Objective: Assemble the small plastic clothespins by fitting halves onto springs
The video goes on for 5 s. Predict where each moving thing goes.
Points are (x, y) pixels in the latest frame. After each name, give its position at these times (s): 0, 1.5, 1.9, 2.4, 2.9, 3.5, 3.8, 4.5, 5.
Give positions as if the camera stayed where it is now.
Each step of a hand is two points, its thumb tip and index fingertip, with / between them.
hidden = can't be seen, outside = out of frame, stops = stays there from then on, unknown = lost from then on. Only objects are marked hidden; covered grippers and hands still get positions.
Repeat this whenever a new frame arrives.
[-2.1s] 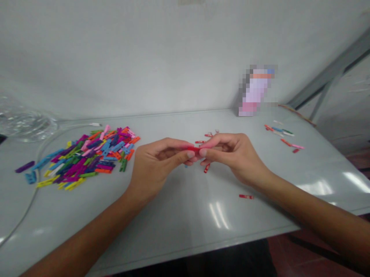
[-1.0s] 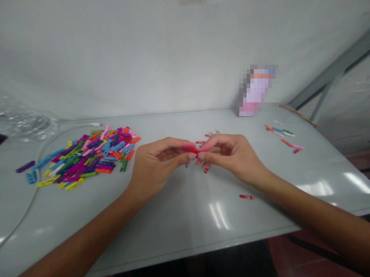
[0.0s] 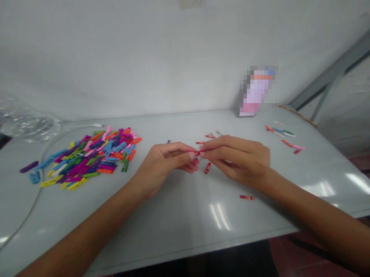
red clothespin half: hidden (210, 151) (206, 150) (201, 147) (200, 149) hidden hidden hidden hidden
right hand: (210, 156)/(201, 163) (211, 160)/(210, 154) (205, 153)/(202, 149) (203, 150)/(203, 146) (200, 153)/(200, 152) (200, 156)/(200, 151) (199, 156)/(198, 154) (201, 153)/(198, 151) (196, 173)/(189, 145)

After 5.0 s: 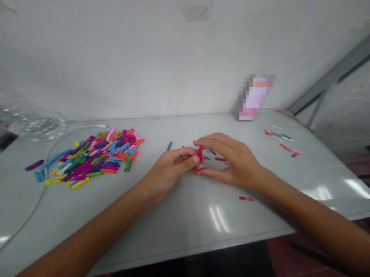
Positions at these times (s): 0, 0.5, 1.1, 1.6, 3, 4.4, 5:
right hand: (197, 173)/(191, 146) (196, 166)/(192, 152) (196, 166)/(196, 150) (196, 163)/(195, 152) (205, 160)/(200, 153) (203, 163)/(200, 154) (206, 161)/(205, 158)

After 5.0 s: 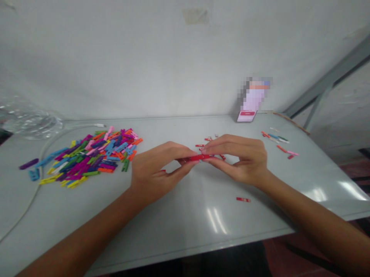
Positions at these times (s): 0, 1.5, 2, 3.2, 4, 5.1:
red clothespin: (199, 157) (189, 145) (99, 149) hidden hidden hidden
red clothespin: hidden hidden (182, 151) (184, 148) (197, 154) (194, 147)
left hand: (196, 160)/(198, 158) (187, 146)/(187, 148) (108, 146)/(106, 146) (186, 148)/(193, 150) (200, 160)/(203, 155) (194, 152)/(195, 149)
right hand: (204, 161)/(202, 159) (214, 143)/(214, 143) (219, 149)/(216, 150) (214, 138)/(213, 139) (200, 158)/(202, 155) (213, 158)/(210, 156)

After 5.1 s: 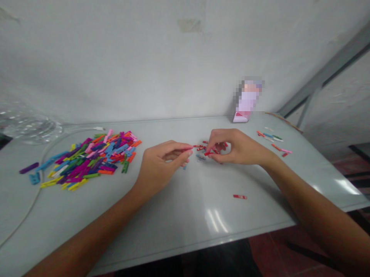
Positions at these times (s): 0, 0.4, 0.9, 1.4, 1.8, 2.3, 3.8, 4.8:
red clothespin: (191, 148) (191, 150) (192, 151) (193, 151) (193, 153) (193, 157) (193, 154) (190, 148)
left hand: (192, 152)/(193, 149) (192, 154)/(192, 149) (190, 153)/(192, 151) (192, 155)/(193, 152) (197, 157)/(194, 153) (196, 159)/(193, 157) (195, 156)/(192, 157) (189, 151)/(190, 149)
right hand: (210, 158)/(207, 156) (203, 156)/(206, 149) (201, 155)/(198, 151) (197, 155)/(195, 151) (196, 156)/(196, 154) (195, 158)/(194, 157) (199, 160)/(194, 159) (205, 146)/(206, 147)

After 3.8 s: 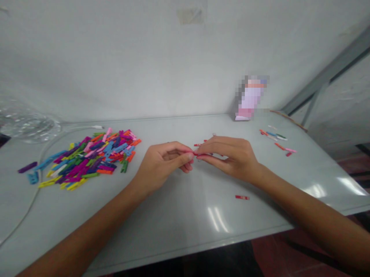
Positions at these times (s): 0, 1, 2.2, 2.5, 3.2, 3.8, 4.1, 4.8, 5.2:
red clothespin half: hidden (207, 143) (200, 149) (198, 152) hidden hidden hidden hidden hidden
left hand: (196, 156)/(193, 157) (190, 150)/(190, 149) (192, 153)/(191, 153) (193, 155)/(191, 155) (193, 154)/(191, 153) (194, 157)/(193, 157) (195, 159)/(193, 157) (198, 157)/(195, 155) (198, 161)/(198, 160)
right hand: (200, 160)/(195, 158) (206, 145)/(207, 146) (199, 153)/(202, 152) (197, 155)/(198, 152) (199, 153)/(197, 146) (199, 157)/(195, 154) (198, 157)/(194, 154) (199, 154)/(194, 154) (199, 163)/(190, 153)

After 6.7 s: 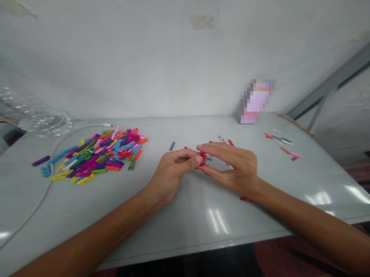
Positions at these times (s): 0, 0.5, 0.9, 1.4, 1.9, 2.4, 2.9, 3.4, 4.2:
left hand: (207, 158)/(203, 162) (208, 159)/(204, 163) (200, 151)/(205, 160) (207, 158)/(204, 164) (210, 162)/(204, 157) (206, 158)/(199, 160) (204, 160)/(203, 153) (203, 160)/(206, 155) (201, 155)/(199, 154)
right hand: (200, 164)/(198, 149) (200, 164)/(200, 152) (201, 162)/(201, 145) (200, 165)/(198, 148) (202, 160)/(199, 149) (205, 162)/(198, 150) (208, 158)/(206, 154) (207, 160)/(206, 154) (205, 158)/(202, 151)

